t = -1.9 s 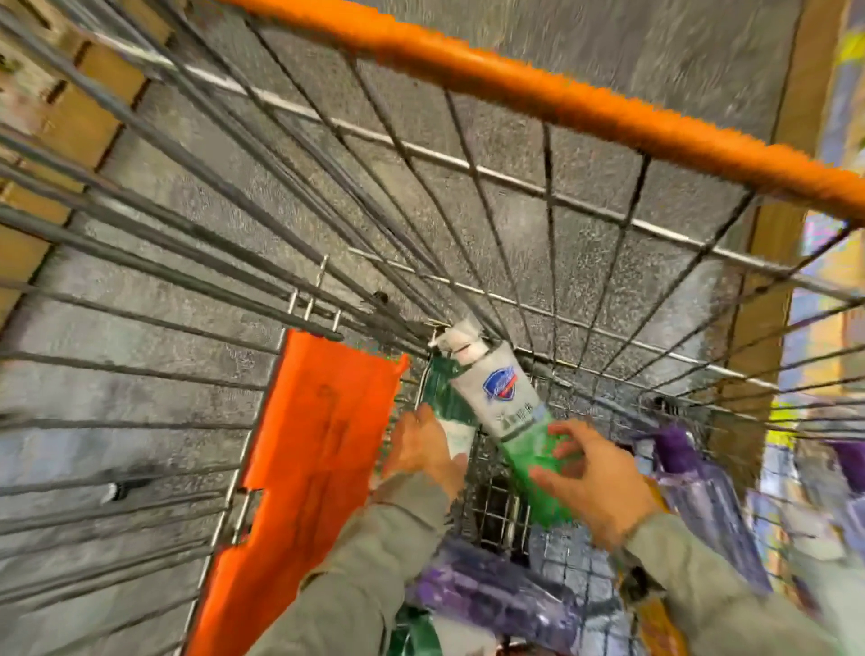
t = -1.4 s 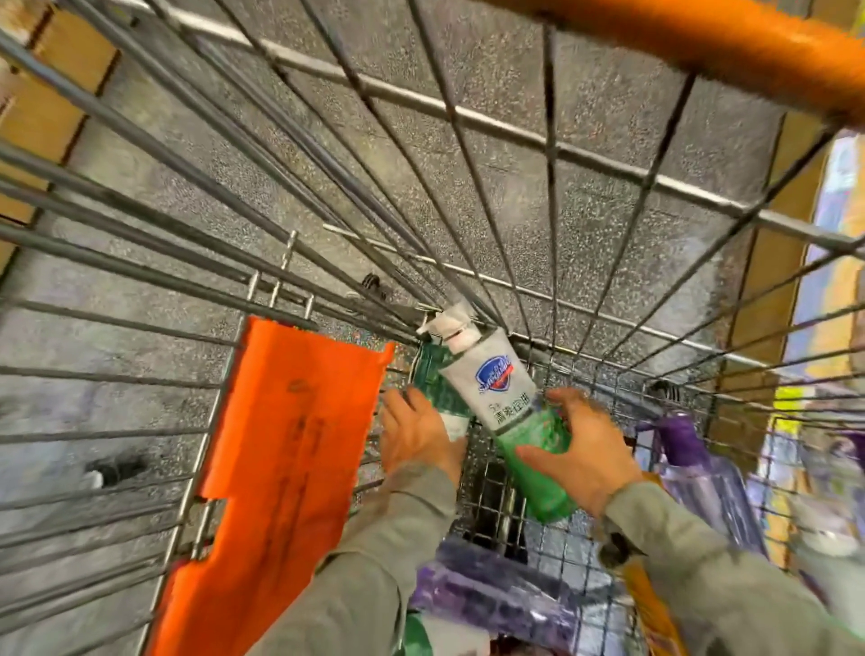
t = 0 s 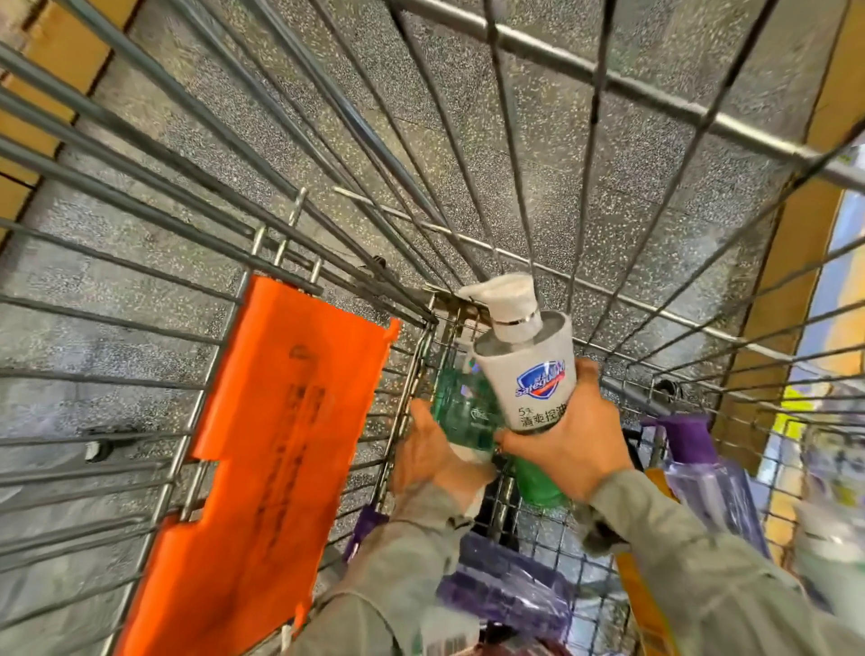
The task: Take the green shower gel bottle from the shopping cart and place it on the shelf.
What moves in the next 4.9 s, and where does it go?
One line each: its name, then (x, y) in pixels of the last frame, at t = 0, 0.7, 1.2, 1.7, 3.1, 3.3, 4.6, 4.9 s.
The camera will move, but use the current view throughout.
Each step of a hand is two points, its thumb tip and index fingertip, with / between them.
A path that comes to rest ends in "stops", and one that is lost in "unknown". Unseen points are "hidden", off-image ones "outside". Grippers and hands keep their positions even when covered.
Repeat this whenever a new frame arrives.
green pump bottle with white label: (468, 410) (451, 416) hidden hidden hidden hidden hidden hidden
white and green Safeguard pump bottle: (534, 403) (558, 437) hidden hidden hidden hidden hidden hidden
left hand: (496, 463)/(437, 406) (495, 458)/(420, 371) outside/(350, 502) unknown
right hand: (495, 436)/(543, 377) (501, 465)/(580, 404) outside unknown

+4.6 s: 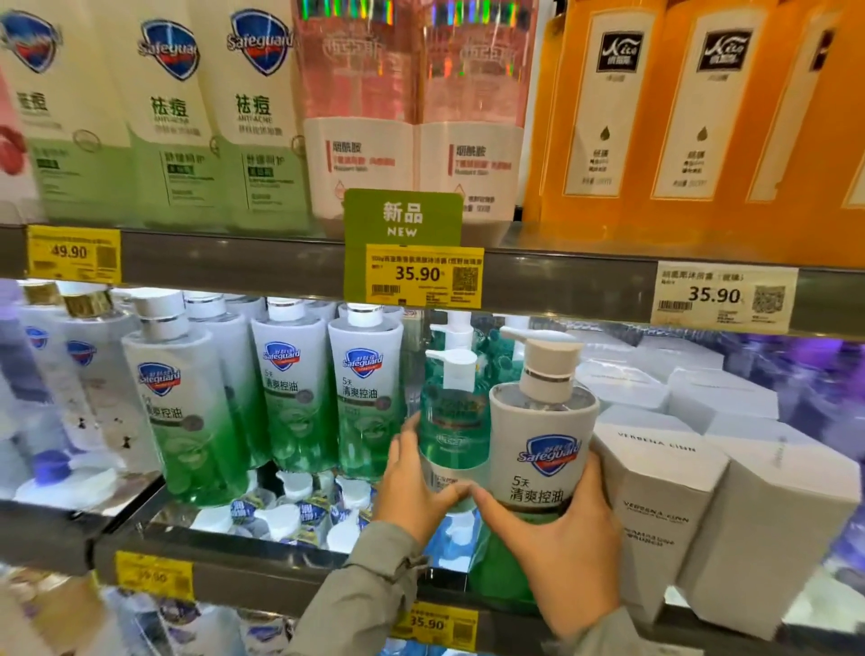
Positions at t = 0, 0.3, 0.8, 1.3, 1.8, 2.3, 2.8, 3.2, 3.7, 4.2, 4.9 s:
white and green Safeguard pump bottle: (532, 487) (532, 484) (500, 480) (386, 464) (332, 429) (314, 427) (298, 415) (287, 412) stops
left hand: (470, 483)/(421, 409) (470, 493)/(426, 415) (365, 521)/(354, 485) (291, 512)/(279, 517) (290, 503)/(287, 506) (287, 508)/(280, 512) (287, 507)/(283, 509) (288, 509)/(279, 519) (286, 515)/(288, 516) (292, 463)/(287, 472) (294, 535)/(280, 561)
right hand: (463, 505)/(539, 449) (460, 508)/(537, 446) (432, 506)/(514, 433) (336, 503)/(410, 412) (299, 470)/(354, 400) (306, 485)/(346, 409) (284, 475)/(329, 445) (277, 474)/(321, 447) (289, 470)/(319, 452) (320, 469)/(339, 452) (335, 549)/(352, 518)

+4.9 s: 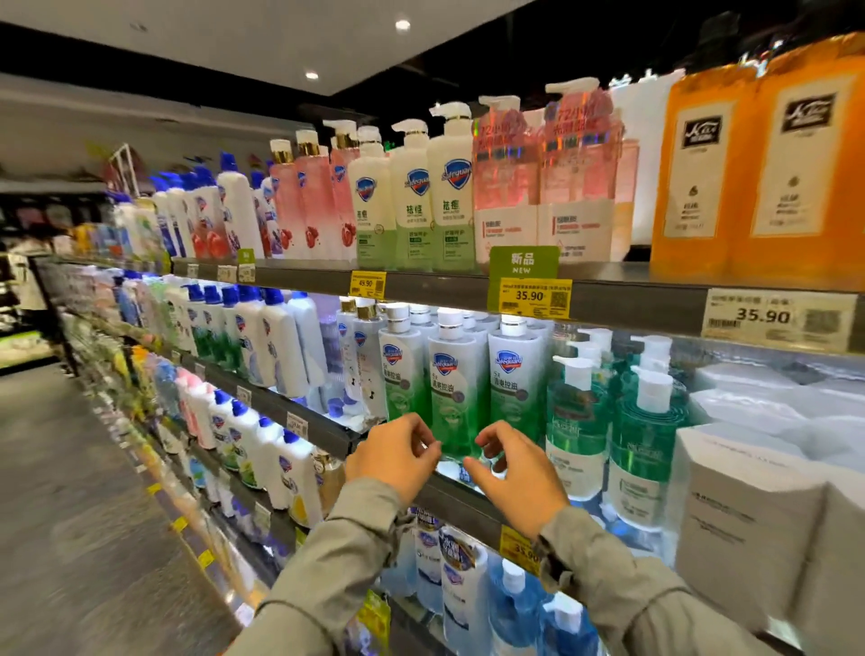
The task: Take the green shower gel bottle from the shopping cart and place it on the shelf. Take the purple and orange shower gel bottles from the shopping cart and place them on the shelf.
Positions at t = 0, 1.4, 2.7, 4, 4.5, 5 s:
left hand: (442, 438)/(432, 445) outside outside outside outside outside
right hand: (462, 453)/(475, 441) outside outside outside outside outside

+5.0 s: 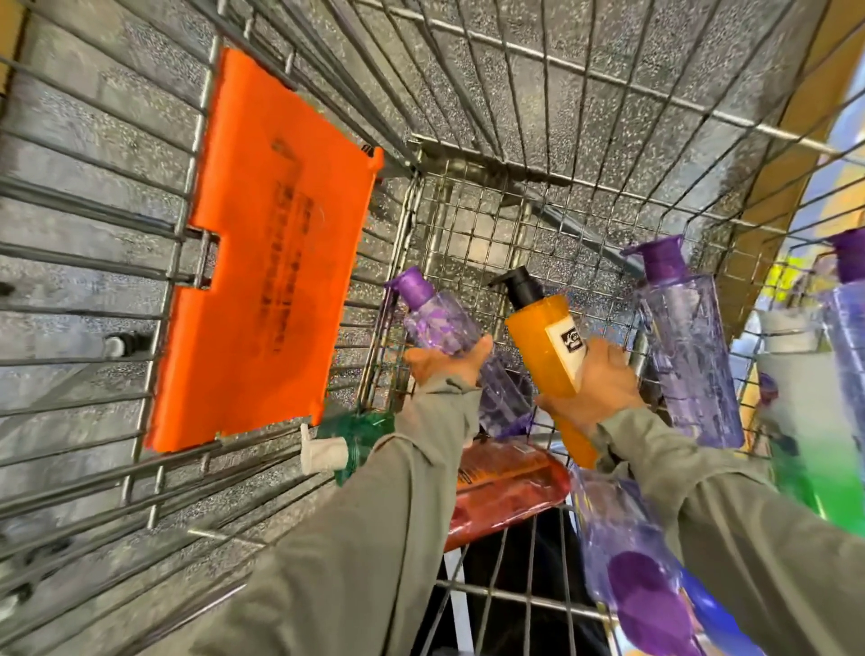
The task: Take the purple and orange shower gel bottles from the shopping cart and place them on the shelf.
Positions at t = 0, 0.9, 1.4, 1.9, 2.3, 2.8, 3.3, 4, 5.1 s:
clear purple pump bottle: (466, 358) (467, 353) (479, 325) (490, 308) (495, 343) hidden hidden hidden hidden
orange bottle with black pump: (558, 368) (563, 370) (570, 336) (598, 319) (708, 335) hidden hidden hidden hidden
left hand: (490, 337)/(441, 356) (497, 348)/(442, 324) (513, 311)/(448, 286) (532, 288)/(457, 237) (607, 303)/(455, 172) unknown
right hand: (533, 400)/(583, 349) (534, 396)/(585, 350) (526, 353)/(591, 298) (542, 343)/(622, 266) (598, 362)/(780, 239) unknown

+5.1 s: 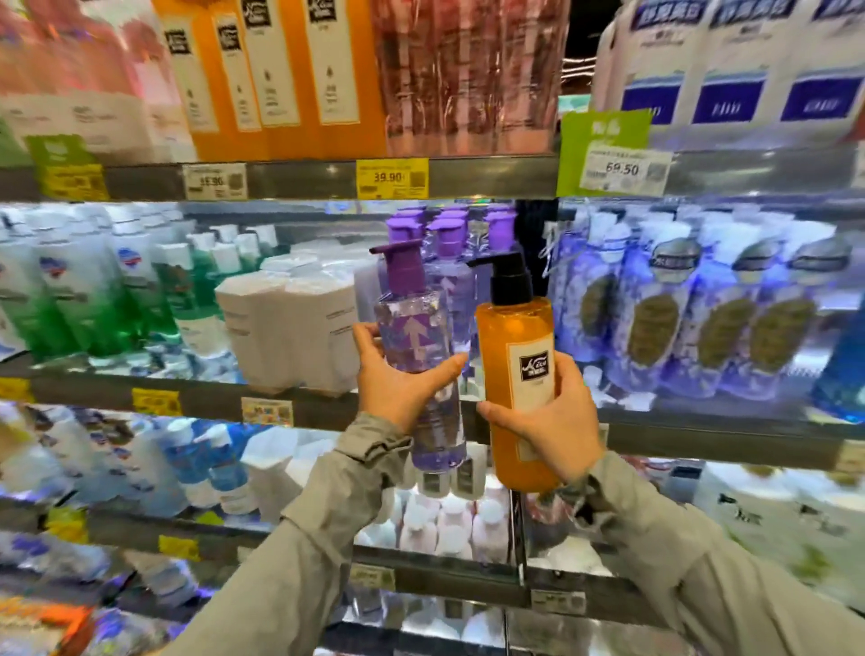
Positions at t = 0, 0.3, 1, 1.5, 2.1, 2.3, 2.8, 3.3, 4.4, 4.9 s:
clear purple pump bottle: (423, 372) (457, 325) (494, 313) (500, 323) (498, 310) stops
orange bottle with black pump: (520, 390) (553, 348) (577, 328) (585, 337) (583, 338) (583, 335) (582, 336) (583, 335) (583, 327) (562, 326)
left hand: (468, 361)/(398, 327) (498, 316)/(435, 289) (534, 335)/(485, 298) (519, 359)/(483, 327) (516, 349)/(477, 329) (517, 340)/(478, 330) (507, 343)/(477, 339) (497, 340)/(475, 346) (496, 319)/(482, 316) (479, 331)/(462, 324)
right hand: (480, 410)/(524, 358) (512, 363)/(557, 319) (533, 335)/(587, 313) (544, 352)/(593, 322) (541, 354)/(592, 323) (542, 354)/(592, 319) (542, 354)/(594, 317) (542, 355)/(592, 317) (546, 341)/(593, 310) (518, 344)/(573, 299)

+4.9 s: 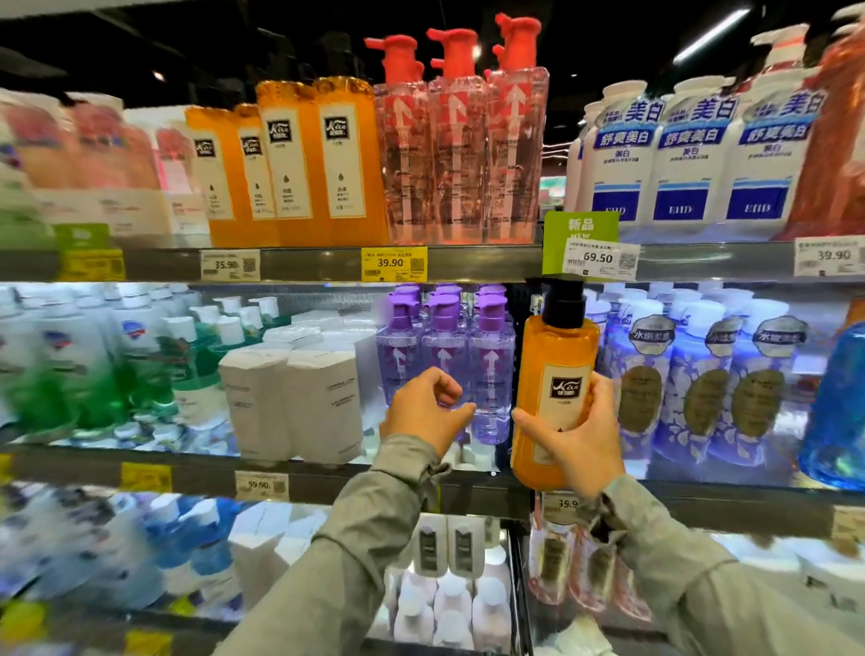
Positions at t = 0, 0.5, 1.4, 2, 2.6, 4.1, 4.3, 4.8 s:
orange bottle with black pump: (554, 399) (448, 389) (206, 276) (180, 161) (221, 152) (239, 173) (246, 174) (246, 174)
left hand: (476, 404)/(460, 398) (367, 404)/(347, 399) (181, 274)/(161, 269) (196, 199)/(182, 189) (223, 203)/(216, 200) (229, 215)/(218, 213) stops
right hand: (514, 417)/(562, 373) (405, 413)/(448, 351) (157, 282)/(205, 235) (130, 152)/(178, 123) (177, 143)/(220, 127) (217, 185)/(241, 126) (222, 185)/(244, 126) (224, 180)/(248, 125)

